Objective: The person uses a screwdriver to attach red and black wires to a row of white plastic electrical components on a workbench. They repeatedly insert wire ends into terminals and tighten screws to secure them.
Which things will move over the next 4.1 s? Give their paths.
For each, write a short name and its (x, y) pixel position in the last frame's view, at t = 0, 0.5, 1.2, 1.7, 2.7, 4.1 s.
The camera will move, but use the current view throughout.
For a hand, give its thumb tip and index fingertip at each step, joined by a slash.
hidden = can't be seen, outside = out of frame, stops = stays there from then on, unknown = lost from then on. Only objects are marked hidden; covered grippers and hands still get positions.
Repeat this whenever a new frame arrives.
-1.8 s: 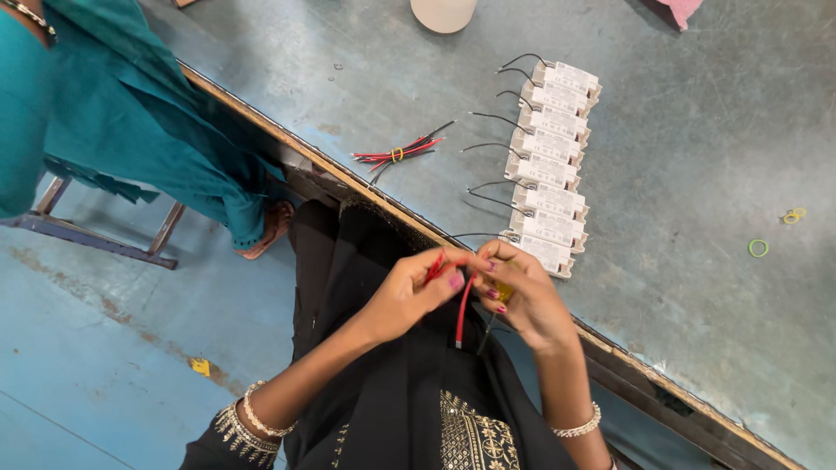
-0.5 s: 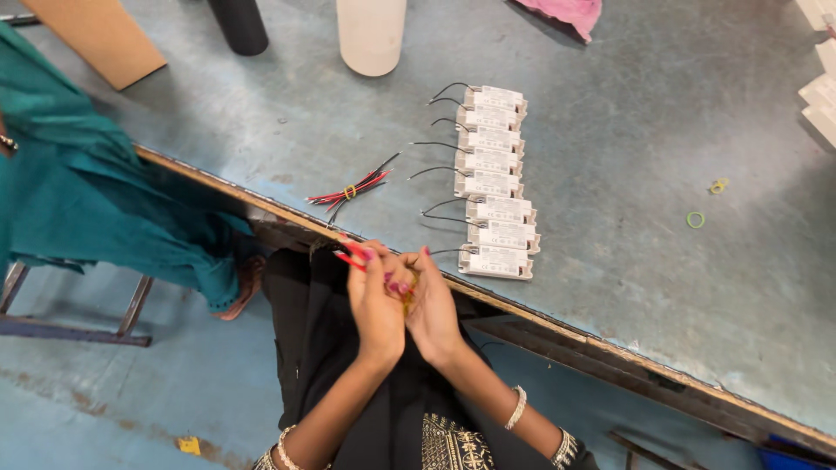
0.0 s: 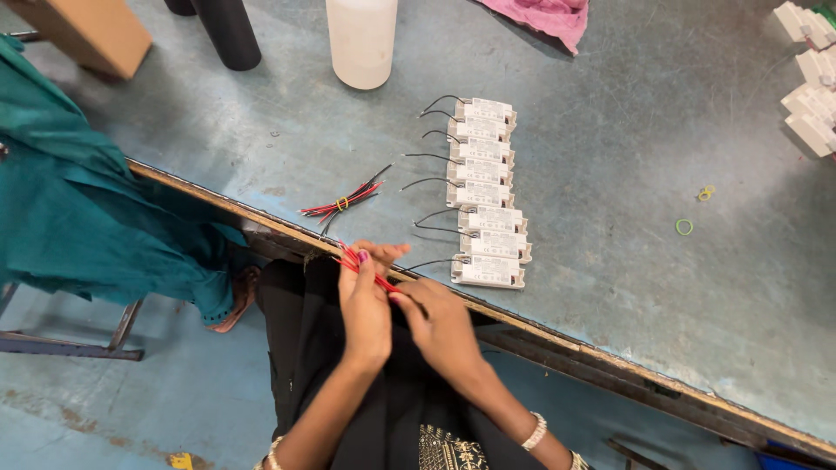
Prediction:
yellow-handled screwdriver: (418, 305) (497, 304) (509, 242) (499, 238) (496, 244) (519, 218)
bunch of short red wires: (371, 273) (461, 308) (443, 233) (444, 232) (459, 237) (468, 202)
left hand: (361, 247)/(369, 241) (458, 298)/(458, 302) (454, 246)/(448, 242) (456, 248)/(448, 242) (461, 255)/(447, 251) (472, 207)/(470, 203)
right hand: (398, 296)/(398, 288) (477, 308)/(478, 298) (587, 204)/(553, 252) (568, 198)/(541, 246) (551, 200)/(533, 248) (573, 172)/(555, 217)

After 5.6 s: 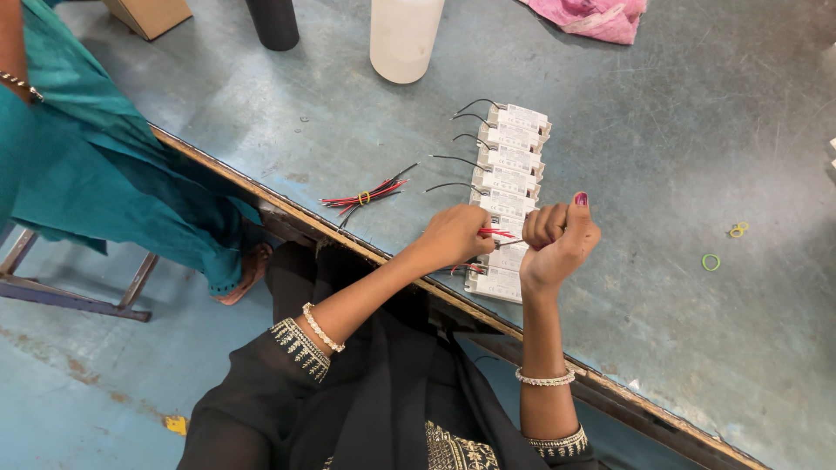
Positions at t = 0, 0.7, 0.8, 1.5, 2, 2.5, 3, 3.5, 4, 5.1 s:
yellow-handled screwdriver: (526, 239) (522, 200) (523, 199) (524, 195) (523, 195) (521, 192) (526, 195) (515, 180) (513, 181) (513, 187)
bunch of short red wires: (492, 232) (485, 207) (478, 207) (470, 198) (479, 200) (482, 204) (478, 207) (474, 173) (456, 175) (463, 180)
left hand: (488, 241)/(478, 236) (482, 210)/(477, 203) (483, 214)/(477, 206) (481, 216)/(472, 215) (482, 216)/(474, 214) (485, 213)/(479, 209) (482, 211)/(479, 210) (477, 174)/(471, 163) (468, 187)/(466, 188) (470, 188)/(469, 189)
right hand: (584, 200)/(562, 244) (567, 133)/(564, 181) (568, 135)/(565, 182) (570, 139)/(566, 185) (570, 135)/(565, 182) (567, 134)/(563, 181) (574, 137)/(571, 181) (577, 147)/(561, 189) (571, 144)/(561, 187) (569, 144)/(559, 188)

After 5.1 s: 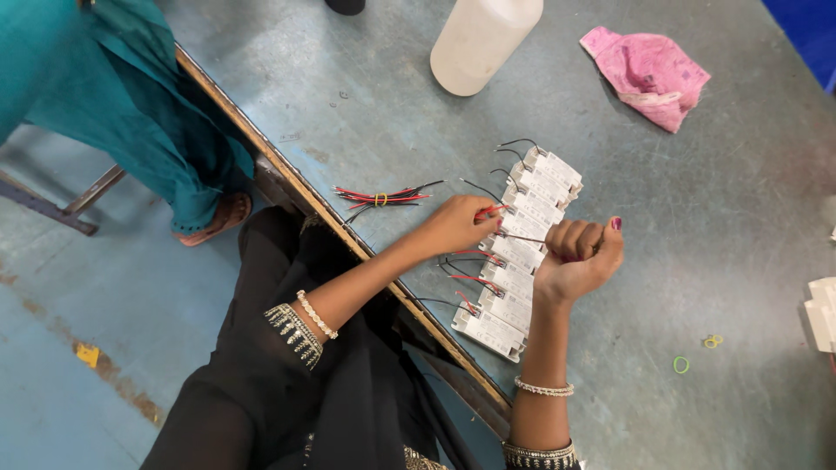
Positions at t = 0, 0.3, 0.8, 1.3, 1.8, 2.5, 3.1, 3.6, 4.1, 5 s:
yellow-handled screwdriver: (545, 243) (552, 239) (553, 231) (554, 225) (556, 224) (552, 226) (553, 226) (550, 228) (578, 217) (579, 222)
bunch of short red wires: (489, 211) (504, 184) (513, 198) (502, 190) (506, 187) (508, 190) (511, 198) (519, 202) (511, 188) (502, 172)
left hand: (493, 222)/(491, 222) (489, 200)/(491, 197) (505, 200)/(502, 188) (505, 206)/(501, 200) (506, 203)/(504, 196) (503, 211)/(501, 207) (504, 209)/(499, 205) (503, 211)/(499, 206) (507, 190)/(506, 191) (515, 185)/(512, 183)
right hand: (619, 223)/(591, 261) (639, 226)/(604, 260) (630, 215)/(598, 249) (630, 208)/(597, 243) (631, 208)/(597, 242) (623, 207)/(590, 244) (624, 207)/(592, 243) (619, 205)/(588, 243) (647, 224)/(617, 241) (640, 221)/(613, 245)

